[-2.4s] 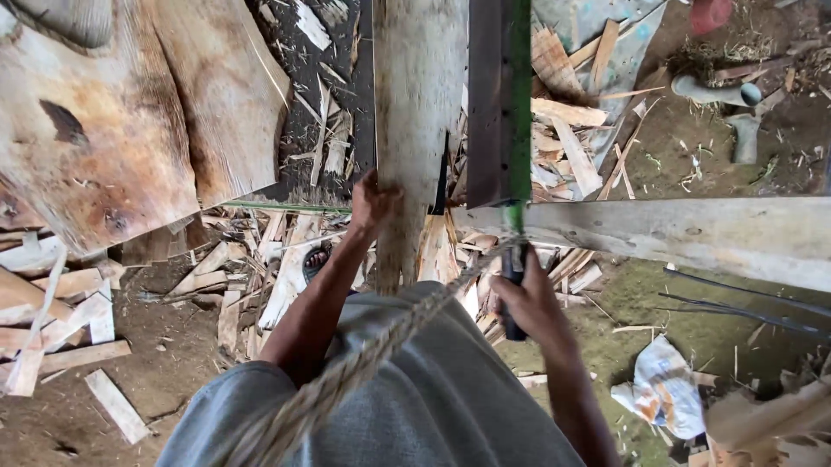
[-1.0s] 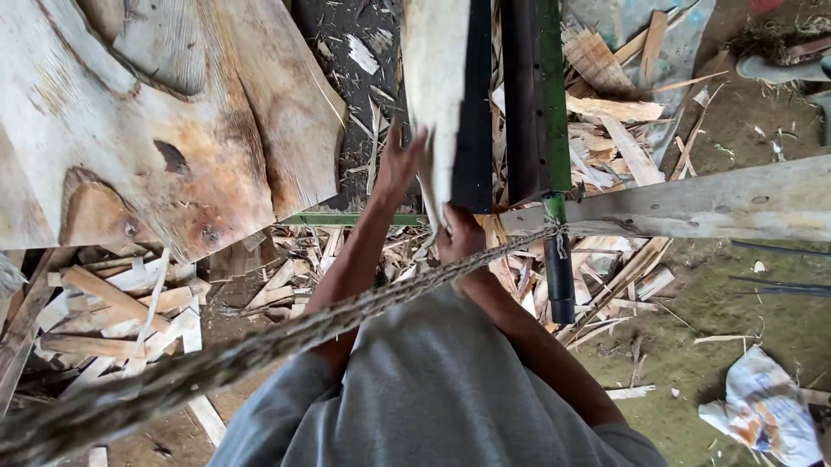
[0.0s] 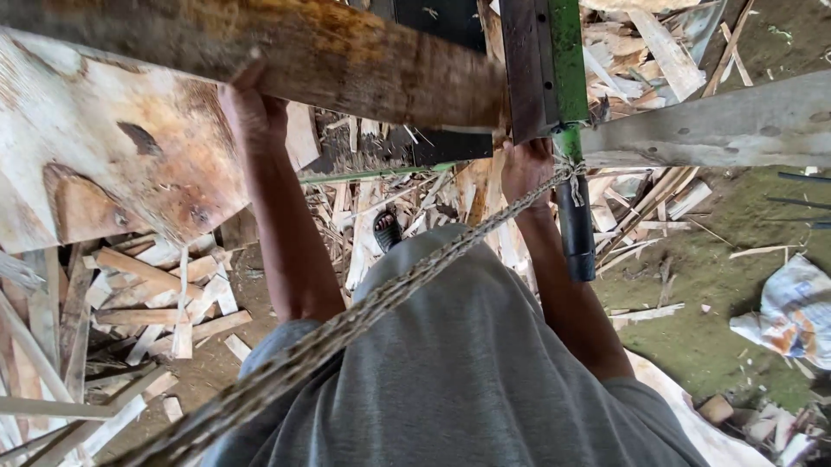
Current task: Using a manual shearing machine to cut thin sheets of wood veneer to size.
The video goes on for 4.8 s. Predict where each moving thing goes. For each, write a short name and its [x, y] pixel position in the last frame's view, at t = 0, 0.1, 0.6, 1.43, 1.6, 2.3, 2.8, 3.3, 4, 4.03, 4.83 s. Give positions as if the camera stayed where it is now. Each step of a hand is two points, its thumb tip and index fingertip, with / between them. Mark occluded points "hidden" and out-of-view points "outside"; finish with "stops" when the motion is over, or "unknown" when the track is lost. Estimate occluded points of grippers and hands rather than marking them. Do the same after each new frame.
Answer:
green shear blade arm with black handle: [548, 78] [548, 78] [532, 84] [504, 85] [518, 77] [545, 86] [526, 113] [523, 115] [532, 97] [533, 94] [542, 91]
long brown-stained veneer strip: [260, 45] [250, 60] [264, 73] [259, 73] [246, 69] [318, 57] [343, 83] [343, 97] [335, 74] [334, 70] [338, 63]
left hand: [258, 68]/[252, 64] [269, 92]/[245, 96] [279, 83]/[275, 88] [284, 83]/[282, 89] [271, 89]/[275, 100] [283, 63]/[277, 41] [332, 180]/[332, 172] [332, 191]/[337, 186] [336, 197]/[344, 189] [339, 196]/[345, 189] [312, 182]/[338, 182]
right hand: [510, 142]/[513, 121] [512, 143]/[521, 130] [530, 206]/[560, 159] [496, 206]/[511, 191] [505, 204]/[521, 196] [532, 219]/[546, 218] [530, 222]/[537, 218] [531, 211]/[540, 201] [535, 213]/[539, 197] [536, 213]/[540, 197] [539, 215]/[544, 205]

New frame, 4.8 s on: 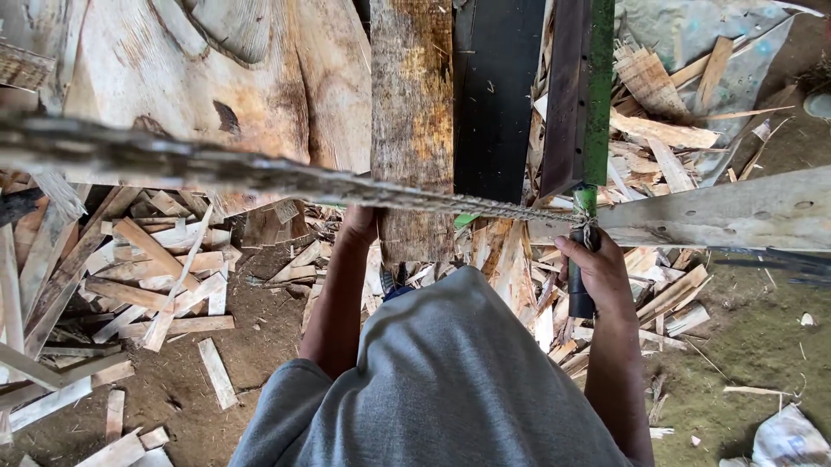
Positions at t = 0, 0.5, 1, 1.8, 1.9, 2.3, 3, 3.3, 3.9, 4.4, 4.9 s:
green shear blade arm with black handle: [580, 114] [577, 104] [603, 114] stops
long brown-stained veneer strip: [413, 97] [420, 93] [453, 101] [471, 124] [470, 120] [452, 117] [430, 134] [419, 132] [421, 144] [451, 157] [446, 153]
left hand: [366, 185]/[386, 193] [408, 166]/[402, 160] [434, 159]/[445, 159] [446, 113]/[438, 99] [442, 109]/[439, 102] [426, 98]/[417, 87] [403, 124]/[403, 116] [391, 119]/[390, 114] [377, 119]/[386, 118] [422, 180]/[429, 179] [441, 180]/[449, 185]
right hand: [560, 240]/[565, 235] [568, 240]/[566, 243] [514, 268]/[509, 250] [539, 308]/[541, 288] [539, 308]/[541, 293] [540, 306]/[545, 299] [574, 288]/[569, 279] [583, 274]/[562, 272] [584, 274]/[569, 265] [582, 266]/[583, 253] [576, 262]/[571, 249]

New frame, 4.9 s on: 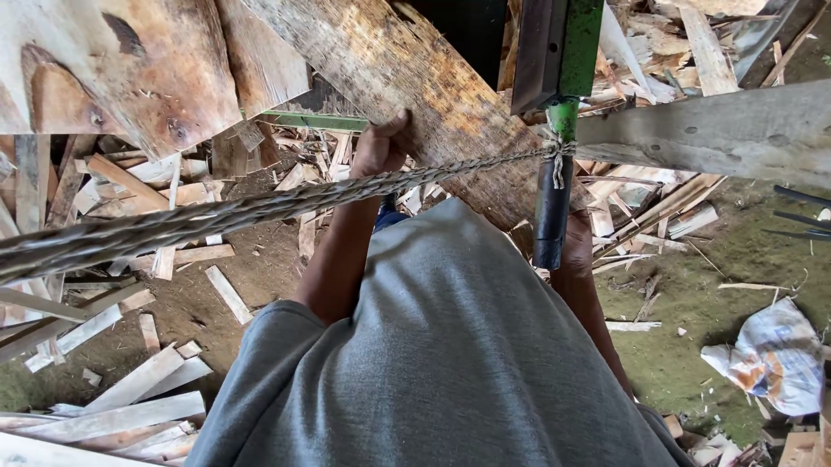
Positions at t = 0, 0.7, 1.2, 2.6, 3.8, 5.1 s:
green shear blade arm with black handle: [558, 67] [558, 67] [558, 67] [533, 21] [549, 12] outside
long brown-stained veneer strip: [403, 78] [328, 18] [227, 1] outside [321, 39] hidden
left hand: [401, 113]/[412, 119] [283, 21]/[279, 18] [198, 43]/[201, 33] [333, 18]/[343, 7] [317, 70]/[318, 71] outside
right hand: [562, 205]/[557, 189] [564, 172]/[552, 159] [582, 159]/[556, 154] [510, 168]/[535, 150] [532, 188]/[540, 175] [616, 152]/[631, 147]

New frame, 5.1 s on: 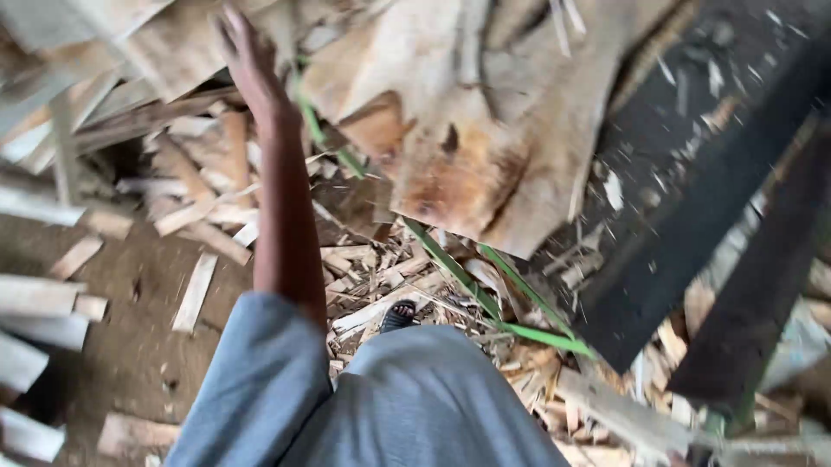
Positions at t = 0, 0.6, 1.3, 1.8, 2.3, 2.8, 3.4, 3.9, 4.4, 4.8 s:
green shear blade arm with black handle: [766, 285] [780, 308] [795, 263] stops
large pale veneer sheet with hole and knots: [454, 117] [476, 135] [492, 126] [494, 134] [498, 140] [493, 143] [487, 137] [486, 135] [511, 133] [502, 112]
left hand: [264, 41]/[255, 38] [488, 264]/[504, 229] [504, 229]/[516, 215] [482, 251]/[496, 201] [492, 255]/[497, 201] [489, 261]/[496, 200] [493, 252]/[494, 199] [494, 243]/[492, 192] [539, 193]/[549, 172] [537, 202]/[541, 193]
right hand: [671, 447]/[681, 452] outside [580, 235]/[555, 234] [551, 225]/[567, 242] [552, 238]/[562, 244] [554, 236]/[561, 238] [556, 241]/[553, 237] [566, 244]/[584, 237] [554, 197]/[558, 180] [566, 172]/[603, 167]

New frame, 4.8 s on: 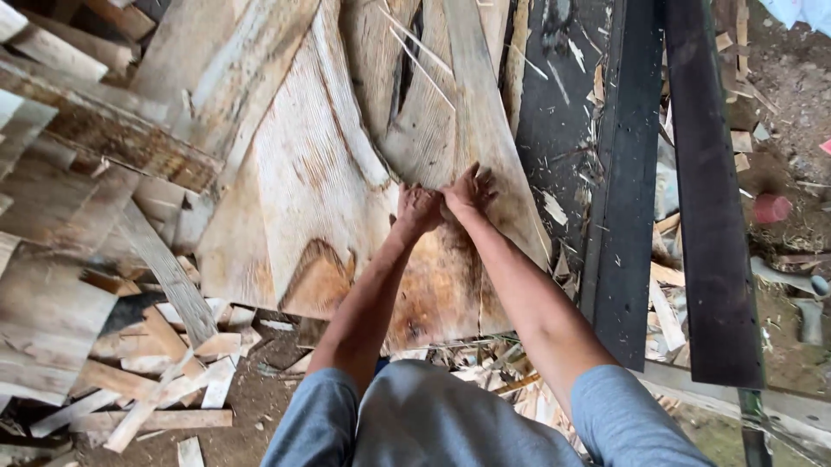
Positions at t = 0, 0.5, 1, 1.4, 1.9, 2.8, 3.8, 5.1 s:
green shear blade arm with black handle: [714, 214] [714, 214] [714, 214] [714, 214] [714, 214] [714, 214] [730, 328] [713, 334]
large pale veneer sheet with hole and knots: [357, 201] [327, 199] [332, 206] [319, 276] stops
tapered tan veneer piece: [493, 169] [527, 160] [575, 246] [570, 255] [582, 255] [581, 262] [581, 273] [572, 268]
left hand: [438, 216]/[436, 203] [425, 235]/[419, 210] [434, 250]/[427, 206] [507, 312]/[510, 309] [538, 298]/[530, 302] [474, 351]/[467, 337] [495, 338]/[497, 329] [514, 319]/[505, 306]
right hand: [450, 178]/[482, 155] [512, 176]/[511, 174] [610, 244]/[598, 222] [603, 271]/[612, 257] [532, 384]/[551, 345] [544, 407]/[539, 400] outside outside

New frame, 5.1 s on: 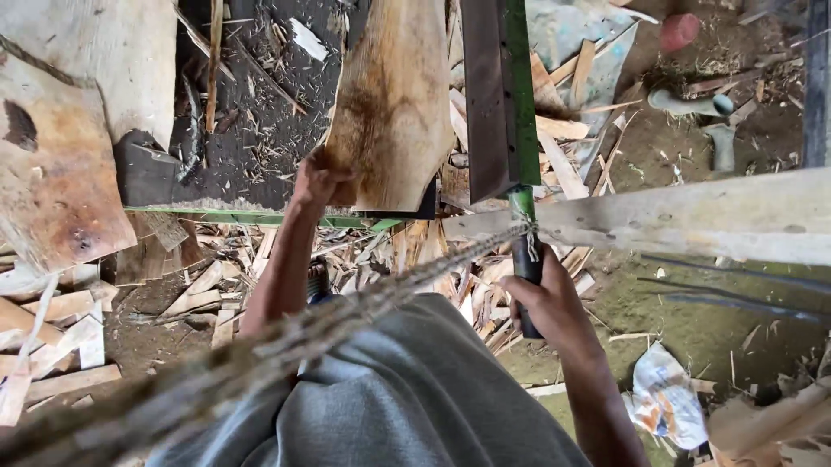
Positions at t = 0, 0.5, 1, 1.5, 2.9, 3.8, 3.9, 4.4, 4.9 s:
green shear blade arm with black handle: [503, 110] [500, 106] [497, 101] [468, 101] [495, 105] [500, 94] [506, 93] [500, 80] [507, 91]
tapered tan veneer piece: [396, 97] [399, 98] [393, 98] [396, 90] [392, 81] [374, 101] [375, 97] [367, 91] [384, 121]
left hand: [353, 169]/[343, 160] [352, 181]/[344, 158] [348, 180]/[337, 167] [347, 183]/[341, 174] [341, 164]/[333, 154] [411, 213]/[383, 161] [404, 212]/[382, 161] [374, 192]/[372, 159] [321, 199]/[322, 159]
right hand: [503, 275]/[514, 256] [491, 279]/[500, 256] [500, 262]/[512, 246] [465, 269]/[478, 251] [491, 266]/[499, 267] [497, 272]/[510, 267] [499, 272]/[512, 267] [496, 270]/[508, 265] [498, 275]/[514, 272]

